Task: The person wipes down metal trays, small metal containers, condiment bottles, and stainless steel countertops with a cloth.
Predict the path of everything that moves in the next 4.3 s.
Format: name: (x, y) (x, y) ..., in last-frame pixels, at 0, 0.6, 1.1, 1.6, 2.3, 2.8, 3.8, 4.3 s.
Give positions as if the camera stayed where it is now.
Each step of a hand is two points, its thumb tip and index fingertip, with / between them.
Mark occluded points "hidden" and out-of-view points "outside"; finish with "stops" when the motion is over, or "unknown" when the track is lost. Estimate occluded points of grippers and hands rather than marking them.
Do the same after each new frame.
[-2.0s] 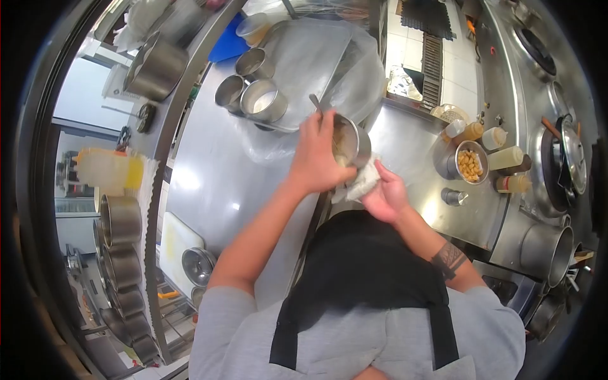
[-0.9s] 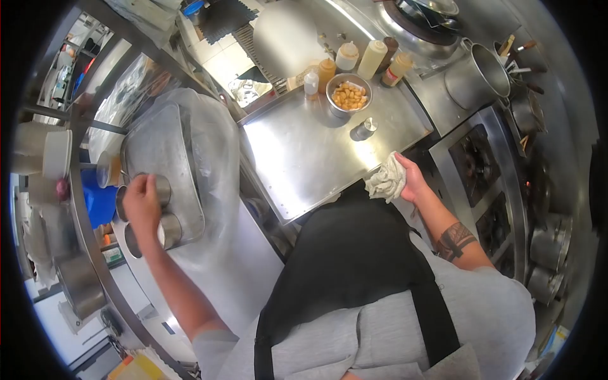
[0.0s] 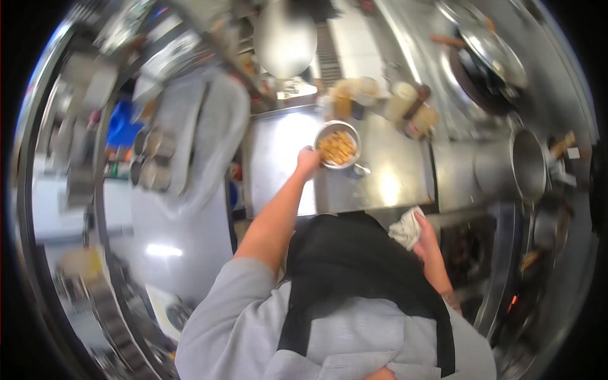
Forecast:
white cleaning cloth: (407, 229) (373, 209) (367, 212) (359, 214) (328, 209) (327, 199) (309, 340) (363, 333)
metal bowl of fried golden pieces: (337, 145) (169, 160) (160, 157) (165, 140) stops
left hand: (323, 155)/(318, 153) (172, 182)/(172, 175) (159, 186)/(161, 192) (182, 178)/(174, 179) (318, 221)/(314, 182) (299, 208)/(293, 195) (296, 336)/(293, 327) (297, 308)/(297, 304)
right hand: (415, 211)/(405, 214) (370, 194)/(363, 201) (366, 198)/(357, 204) (358, 199)/(350, 203) (328, 180)/(308, 177) (343, 191)/(321, 196) (299, 344)/(304, 334) (360, 332)/(358, 324)

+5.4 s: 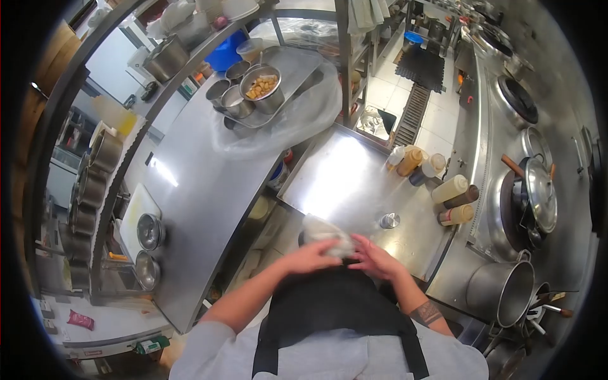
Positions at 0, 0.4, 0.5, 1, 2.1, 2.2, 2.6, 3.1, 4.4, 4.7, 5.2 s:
white cleaning cloth: (329, 237) (373, 269) (383, 268) (394, 258) (357, 218) (351, 219) (342, 177) (348, 240) (389, 246) (378, 244) (366, 249)
metal bowl of fried golden pieces: (262, 87) (262, 87) (262, 87) (262, 87) (262, 87) (262, 87) (262, 87) hidden (263, 85) (267, 81) (294, 56)
small metal shaker: (389, 221) (389, 221) (389, 221) (395, 226) (361, 194) (358, 188) (333, 111) hidden (293, 49) stops
left hand: (334, 261)/(339, 249) (381, 220)/(384, 196) (385, 222)/(391, 197) (392, 232)/(401, 218) (359, 206)/(362, 179) (356, 200)/(359, 173) (331, 119)/(329, 93) (303, 46)/(300, 44) (255, 96)/(258, 104) (261, 92)/(261, 92) (290, 62)/(292, 63)
right hand: (363, 242)/(352, 242) (389, 260)/(378, 255) (396, 265)/(389, 256) (398, 255)/(404, 247) (370, 184)/(356, 181) (364, 182)/(351, 180) (359, 158)/(347, 160) (371, 229)/(363, 232) (404, 230)/(394, 230) (394, 229)/(384, 231) (384, 242)/(376, 242)

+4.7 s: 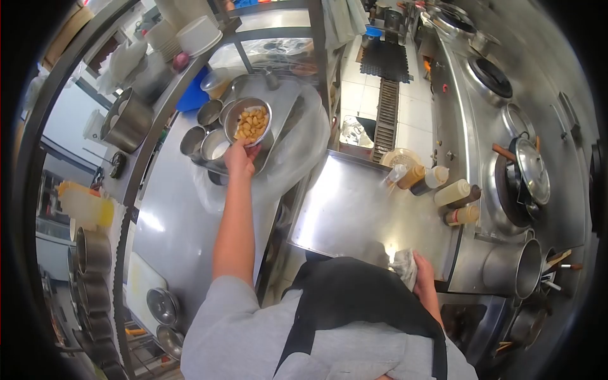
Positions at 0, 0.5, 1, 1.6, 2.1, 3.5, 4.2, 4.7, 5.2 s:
white cleaning cloth: (404, 268) (394, 276) (406, 285) (432, 292) (461, 277) (396, 243) (390, 252) (393, 238) (394, 228)
metal bowl of fried golden pieces: (249, 123) (270, 85) stops
dark sauce squeeze bottle with whitish top: (429, 180) (429, 180) (429, 180) (435, 175) (424, 197) (386, 234) stops
left hand: (246, 138)/(245, 136) (268, 93)/(269, 94) (307, 120)/(309, 122) (439, 186)/(442, 156) (433, 209)/(433, 187) (390, 247)/(384, 217) (389, 249)/(389, 219) stops
right hand: (416, 251)/(406, 254) (410, 266)/(401, 267) (425, 274)/(414, 272) (449, 285)/(437, 281) (472, 275)/(460, 270) (399, 233)/(392, 232) (393, 233)/(385, 232) (395, 231)/(387, 229) (396, 227)/(389, 227)

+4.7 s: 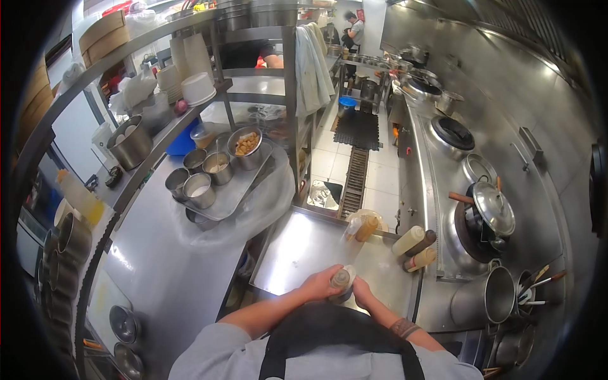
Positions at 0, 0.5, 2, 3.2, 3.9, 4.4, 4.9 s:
white cleaning cloth: (349, 282) (348, 271) (331, 286) (319, 299) (375, 287) (419, 316) (402, 306)
dark sauce squeeze bottle with whitish top: (339, 282) (339, 279) (300, 200) (206, 138) (202, 133) stops
pale yellow squeeze bottle: (409, 241) (409, 241) (409, 241) (409, 241) (409, 241) (412, 236) (316, 259)
left hand: (342, 290)/(342, 267) (342, 291)/(341, 264) (312, 211)/(300, 181) (209, 129)/(198, 122) (362, 209)/(364, 191) (415, 246)/(415, 223) (324, 266)/(307, 243)
right hand: (350, 275)/(343, 275) (350, 270)/(343, 271) (337, 280)/(329, 283) (332, 293)/(326, 294) (397, 280)/(376, 274) (436, 306)/(416, 302) (421, 290)/(402, 289)

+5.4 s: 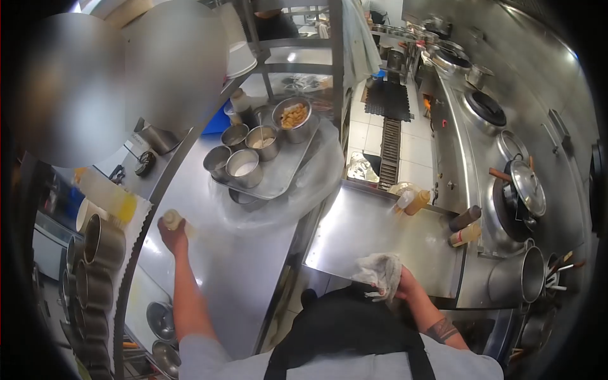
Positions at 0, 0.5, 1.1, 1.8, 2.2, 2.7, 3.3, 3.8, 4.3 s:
white cleaning cloth: (378, 275) (407, 293) (432, 288) (481, 228) (465, 228) (231, 235) (193, 198) (335, 261) (427, 191)
pale yellow squeeze bottle: (178, 224) (166, 219) (172, 220) stops
dark brown squeeze bottle: (465, 218) (465, 218) (465, 218) (462, 215) (342, 267) (164, 259) (163, 248) (162, 240) (162, 240)
tan squeeze bottle with red label: (465, 235) (465, 235) (465, 235) (467, 230) (453, 247) (239, 257) (205, 227) (187, 209) (187, 209)
left hand: (182, 219)/(164, 216) (168, 212)/(159, 212) (442, 247)/(452, 229) (468, 222)/(468, 207) (354, 275)/(338, 255) (164, 255)/(151, 252) (150, 248)/(141, 249) (240, 281)/(231, 269) (391, 220)/(390, 201)
right hand: (393, 258)/(373, 262) (432, 281)/(413, 274) (446, 277)/(434, 274) (473, 235)/(484, 226) (456, 238)/(460, 223) (235, 252)/(225, 223) (171, 204)/(177, 194) (346, 238)/(334, 242) (423, 197)/(435, 186)

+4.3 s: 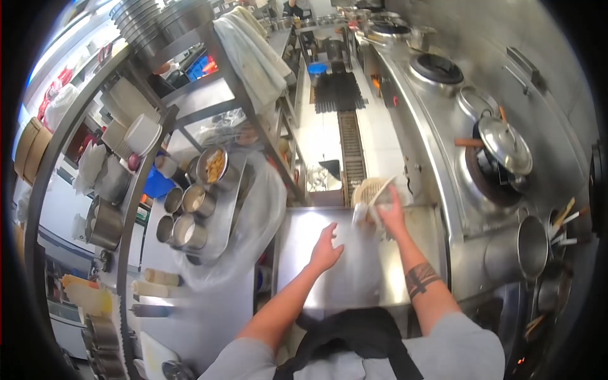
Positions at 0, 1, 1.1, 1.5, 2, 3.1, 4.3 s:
white cleaning cloth: (379, 198) (372, 225) (371, 228) (368, 238) (342, 213) hidden (395, 323)
small clear bottle with white cap: (360, 214) (366, 248) (353, 249) (225, 233) hidden hidden hidden
orange sauce squeeze bottle: (375, 217) (374, 235) (373, 237) (349, 249) (340, 202) (199, 147) (197, 148)
left hand: (342, 245)/(335, 225) (367, 255)/(363, 235) (355, 258)/(348, 238) (236, 237)/(220, 220) (183, 154)/(177, 141) (183, 157)/(184, 154) (282, 278)/(268, 277)
right hand: (375, 206)/(388, 188) (359, 245)/(357, 247) (358, 248)/(360, 251) (349, 253)/(347, 236) (333, 198)/(345, 185) (191, 148)/(194, 133) (399, 310)/(395, 308)

